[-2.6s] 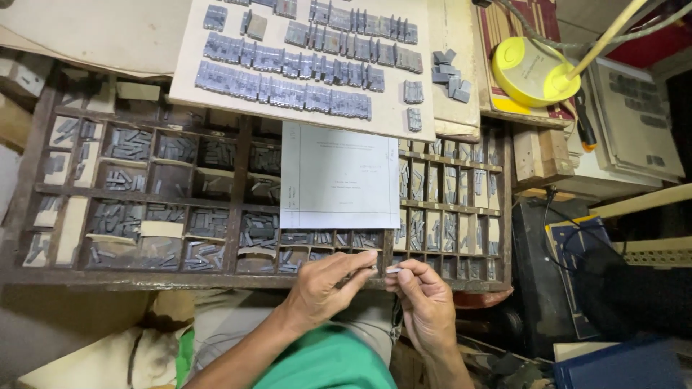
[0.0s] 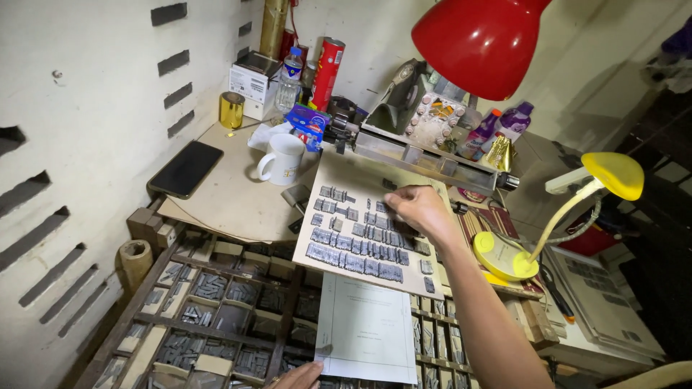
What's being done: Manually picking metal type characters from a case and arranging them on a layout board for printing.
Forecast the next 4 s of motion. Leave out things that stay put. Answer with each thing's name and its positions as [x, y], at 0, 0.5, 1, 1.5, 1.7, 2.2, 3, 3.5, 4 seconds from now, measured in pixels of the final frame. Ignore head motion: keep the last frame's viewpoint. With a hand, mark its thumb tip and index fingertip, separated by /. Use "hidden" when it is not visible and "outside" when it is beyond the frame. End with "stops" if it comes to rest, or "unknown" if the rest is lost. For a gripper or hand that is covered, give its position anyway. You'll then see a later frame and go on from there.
flat metal spacer: hidden hidden hidden [456, 268] [462, 274] [404, 212] [393, 208] [390, 207] hidden
right hand: [384, 199]/[388, 201] [375, 205]/[388, 206] [389, 194]/[390, 203] [461, 275]/[454, 267] [462, 278]/[463, 282] [401, 209]/[400, 213] [394, 215]/[388, 204] [394, 216]/[387, 205] [396, 215]/[387, 199]

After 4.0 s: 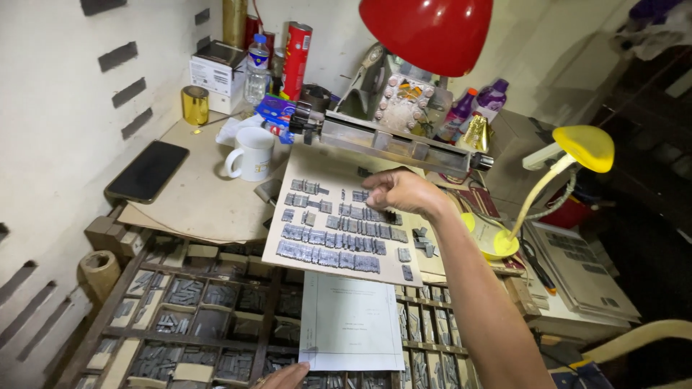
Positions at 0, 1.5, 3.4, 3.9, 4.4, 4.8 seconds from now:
left hand: outside/[310, 367] [309, 387]/outside outside outside outside outside
right hand: [371, 204]/[362, 188] [437, 378]/[429, 381] unknown

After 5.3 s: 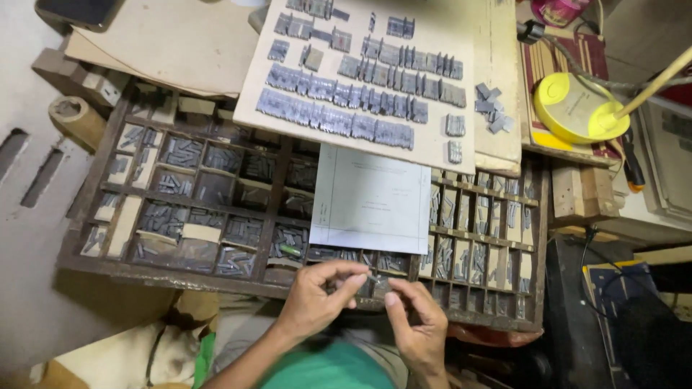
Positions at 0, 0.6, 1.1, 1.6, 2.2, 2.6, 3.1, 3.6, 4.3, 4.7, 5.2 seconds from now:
small stack of metal type: [373, 279] [377, 285] [386, 288] [369, 270] [373, 269] [411, 279] [427, 283] [370, 273] [362, 269] [363, 275] [378, 280]
left hand: [363, 279]/[368, 271] [371, 289]/[377, 274] [379, 291]/[387, 288] [361, 284]/[371, 266] [365, 285]/[373, 265] [394, 291]/[409, 277] [414, 297]/[428, 273] [358, 288]/[371, 270] [360, 281]/[358, 254] [362, 285]/[363, 266] [372, 290]/[376, 279]
right hand: [390, 297]/[388, 281] [384, 300]/[384, 287] [390, 291]/[379, 309] [539, 195]/[527, 187] [486, 251]/[487, 238] [491, 285]/[485, 275] [433, 294]/[425, 280] [529, 202]/[526, 191] [521, 190]/[524, 195] [457, 253]/[456, 241] [437, 292]/[431, 280]

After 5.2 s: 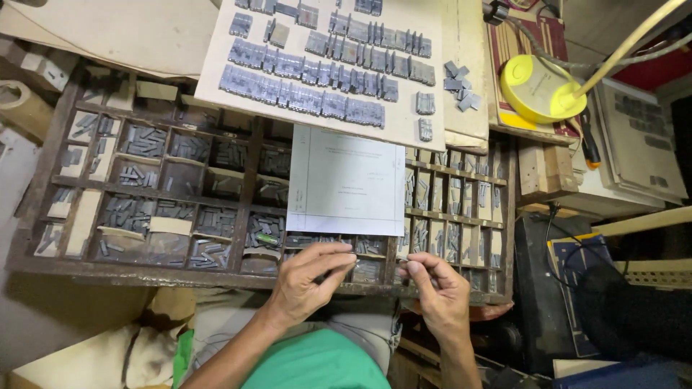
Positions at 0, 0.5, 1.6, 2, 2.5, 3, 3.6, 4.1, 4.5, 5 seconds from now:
small stack of metal type: [356, 259] [384, 277] [364, 269] [364, 260] [362, 266] [361, 262] [364, 265] [368, 273] [360, 262] [361, 261]
left hand: [350, 270]/[353, 258] [368, 284]/[387, 277] [352, 276]/[364, 267] [358, 275]/[364, 250] [347, 277]/[362, 266] [351, 276]/[360, 261] [355, 279]/[366, 264] [358, 281]/[365, 262] [355, 271]/[357, 253] [350, 275]/[362, 258]
right hand: [413, 268]/[408, 256] [386, 280]/[371, 277] [438, 244]/[437, 236] [438, 243]/[437, 236] [455, 255]/[453, 242] [441, 242]/[440, 238] [435, 260]/[435, 250] [376, 273]/[369, 271] [367, 266]/[362, 260] [425, 213]/[420, 215]

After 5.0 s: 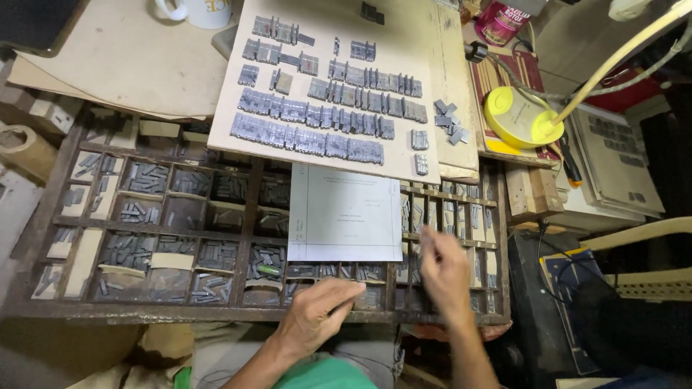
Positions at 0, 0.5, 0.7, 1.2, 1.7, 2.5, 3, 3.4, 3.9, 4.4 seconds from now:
right hand: [421, 238]/[417, 240] [427, 227]/[427, 214] [432, 221]/[428, 220] [427, 222]/[418, 208] [407, 225]/[405, 211] [435, 269]/[432, 261] [378, 303]/[370, 274] [489, 236]/[487, 215] [461, 262]/[462, 249] [415, 303]/[410, 292]

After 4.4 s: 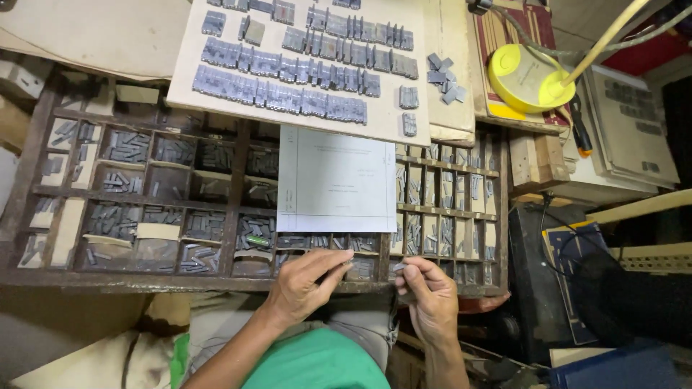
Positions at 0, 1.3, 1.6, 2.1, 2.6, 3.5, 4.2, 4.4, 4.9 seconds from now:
right hand: [409, 271]/[405, 260] [364, 275]/[350, 264] [362, 277]/[349, 265] [362, 277]/[351, 266] [361, 278]/[352, 267] [360, 276]/[355, 267] [380, 261]/[377, 251] [380, 260]/[377, 252] [413, 157]/[412, 160]

